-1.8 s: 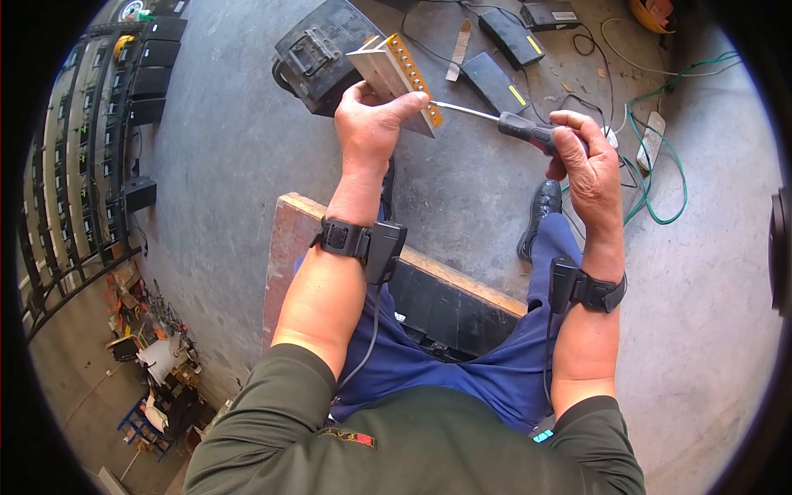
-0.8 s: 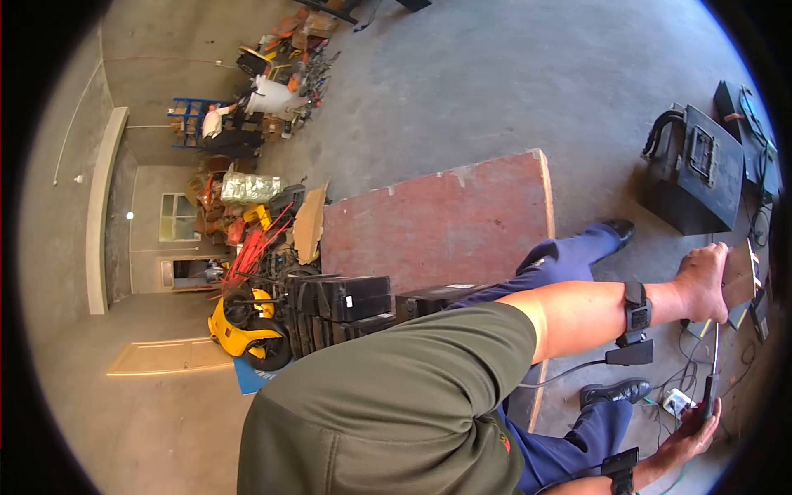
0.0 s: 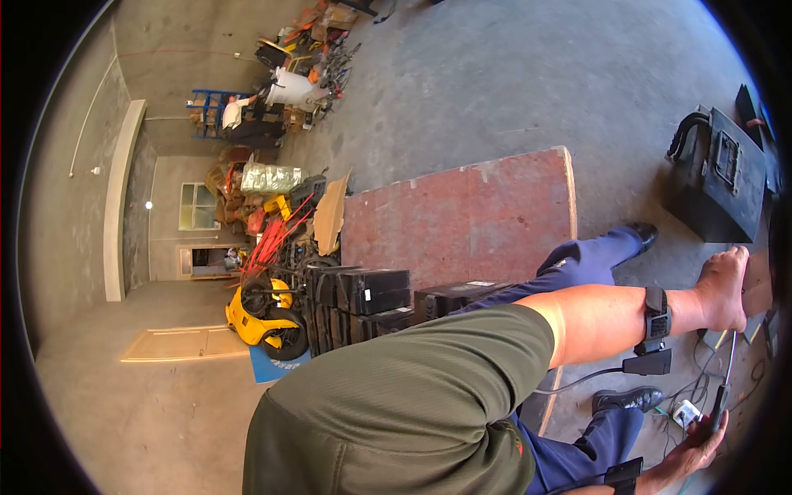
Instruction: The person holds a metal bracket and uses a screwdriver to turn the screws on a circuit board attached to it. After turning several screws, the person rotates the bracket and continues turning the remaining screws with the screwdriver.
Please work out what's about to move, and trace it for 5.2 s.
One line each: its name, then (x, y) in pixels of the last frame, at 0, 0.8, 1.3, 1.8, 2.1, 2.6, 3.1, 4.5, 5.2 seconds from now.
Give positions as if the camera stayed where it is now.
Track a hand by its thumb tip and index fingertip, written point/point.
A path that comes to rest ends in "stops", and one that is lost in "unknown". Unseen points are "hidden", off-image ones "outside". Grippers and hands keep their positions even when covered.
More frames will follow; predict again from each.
metal bracket with orange circuit board: (756, 283) (758, 276) (743, 273) (742, 272) (743, 270) (743, 273) (743, 270) hidden (742, 275)
left hand: (733, 320)/(737, 270) (739, 317)/(741, 263) (738, 304)/(740, 256) stops

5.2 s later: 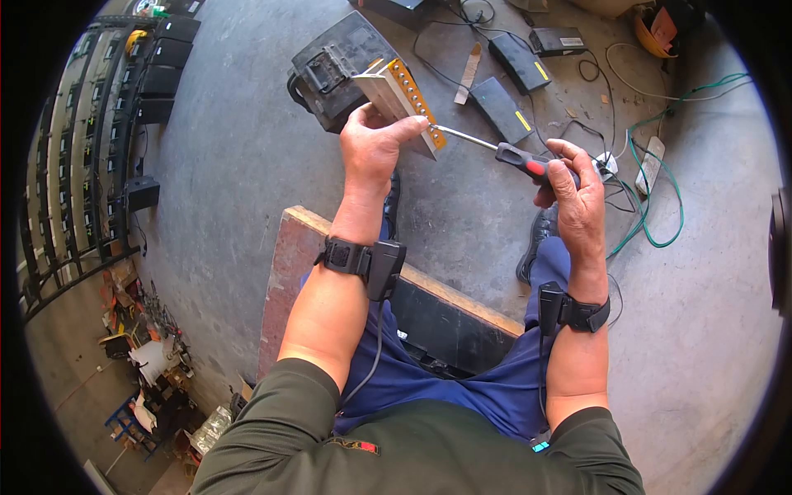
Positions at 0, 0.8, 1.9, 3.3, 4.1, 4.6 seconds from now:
metal bracket with orange circuit board: (402, 104) (402, 105) hidden (397, 103) (396, 99) (299, 277)
black and red screwdriver: (510, 153) (511, 150) (508, 151) (505, 152) (512, 157) (530, 333)
right hand: (544, 167)/(550, 141) (545, 172)/(549, 151) (541, 169)/(545, 155) (540, 172)/(541, 152) (546, 179)/(546, 154) (568, 385)/(584, 336)

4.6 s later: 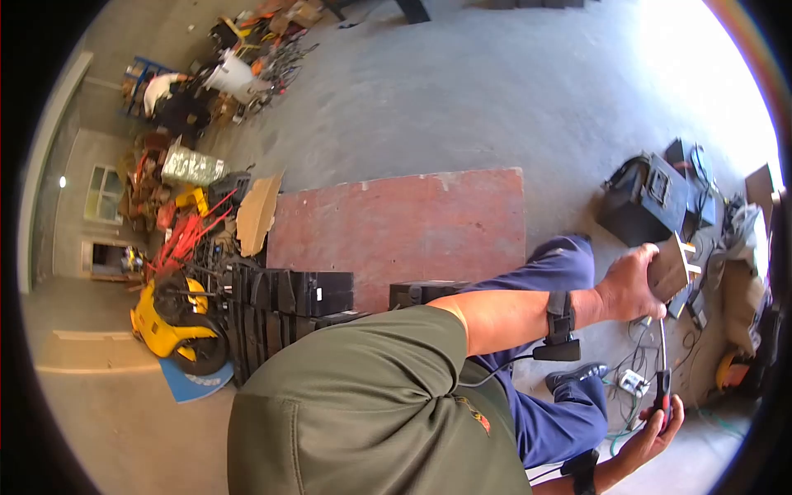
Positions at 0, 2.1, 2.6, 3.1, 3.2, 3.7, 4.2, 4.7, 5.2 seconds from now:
metal bracket with orange circuit board: (672, 269) (609, 260) (610, 260) (610, 273) (618, 286) (647, 306) (624, 262) (614, 266) (615, 261)
black and red screwdriver: (663, 379) (598, 430) (593, 426) (596, 417) (598, 424) (621, 416) (621, 370) (617, 366) (611, 366)
left hand: (658, 310)/(657, 256) (589, 331)/(590, 262) (591, 329)/(593, 260) (586, 334)/(589, 269) (590, 342)/(596, 274) (612, 354)/(626, 276) (607, 298)/(612, 245) (606, 293)/(615, 255) (609, 287)/(618, 254)
right hand: (661, 411)/(674, 396) (604, 463)/(643, 433) (600, 453)/(636, 424) (591, 460)/(617, 437) (591, 468)/(619, 444) (613, 458)/(626, 435) (630, 403)/(642, 388) (603, 393)/(641, 384) (592, 394)/(626, 387)

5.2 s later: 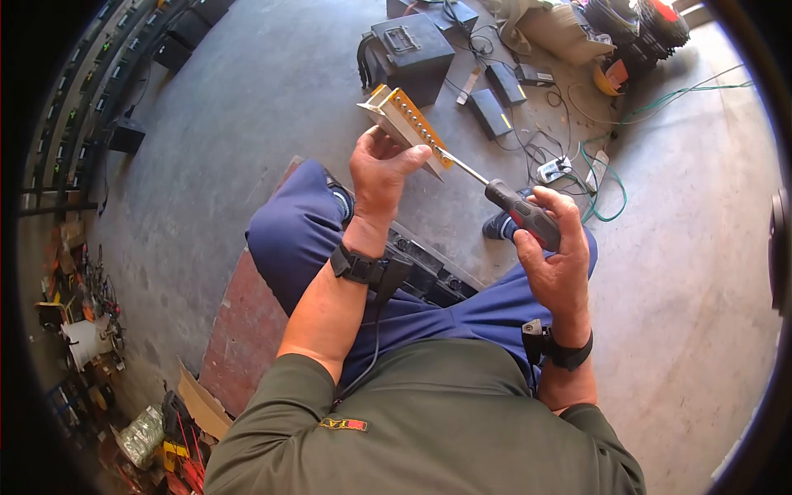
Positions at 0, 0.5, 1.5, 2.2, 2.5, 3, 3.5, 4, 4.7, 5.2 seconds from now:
right hand: (519, 232)/(538, 191) (528, 233)/(547, 202) (525, 236)/(544, 205) (524, 238)/(538, 207) (528, 232)/(544, 199) (530, 232)/(546, 194) (535, 236)/(550, 196) (539, 235)/(554, 195) (529, 240)/(547, 202) (537, 230)/(549, 204)

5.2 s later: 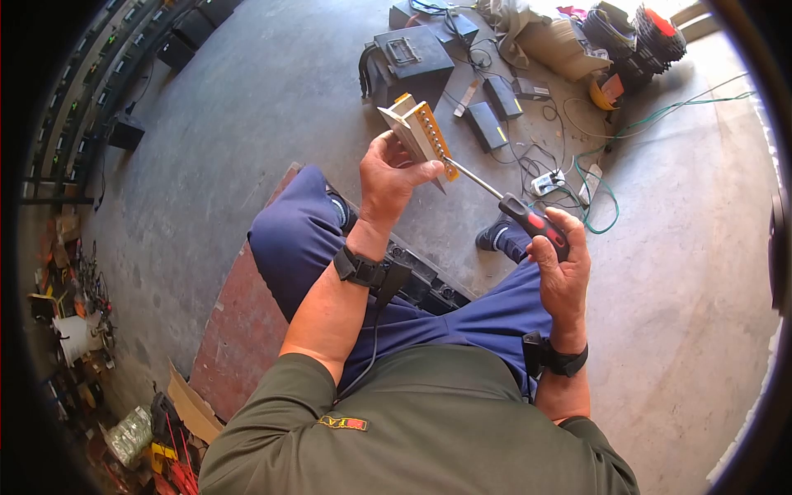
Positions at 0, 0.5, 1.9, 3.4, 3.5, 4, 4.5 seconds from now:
black and red screwdriver: (512, 207) (507, 211) (505, 215) (498, 216) stops
right hand: (532, 239)/(544, 214) (527, 243)/(539, 218) (522, 240)/(529, 216) (518, 241)/(523, 218) (517, 242)/(528, 216) (521, 242)/(518, 224) (516, 243)/(518, 223)

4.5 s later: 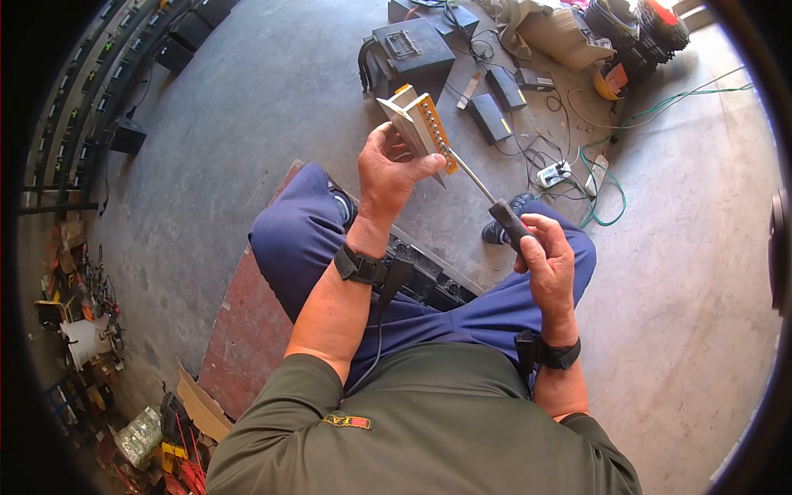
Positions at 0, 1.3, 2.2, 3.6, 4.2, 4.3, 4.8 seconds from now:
metal bracket with orange circuit board: (417, 129) (421, 132) (422, 133) (455, 153) (468, 160) (467, 161) (432, 142)
black and red screwdriver: (500, 209) (510, 204) (510, 205) (525, 214) (526, 218) (526, 217) (520, 207)
left hand: (439, 158)/(414, 123) (443, 162)/(411, 124) (446, 163)/(412, 126) (455, 178)/(425, 120) (456, 183)/(436, 127) (456, 181)/(434, 126) (453, 170)/(425, 136)
right hand: (521, 239)/(522, 217) (544, 234)/(545, 209) (537, 235)/(546, 205) (543, 246)/(546, 217) (540, 248)/(541, 221) (540, 248)/(540, 221) (544, 241)/(554, 211)

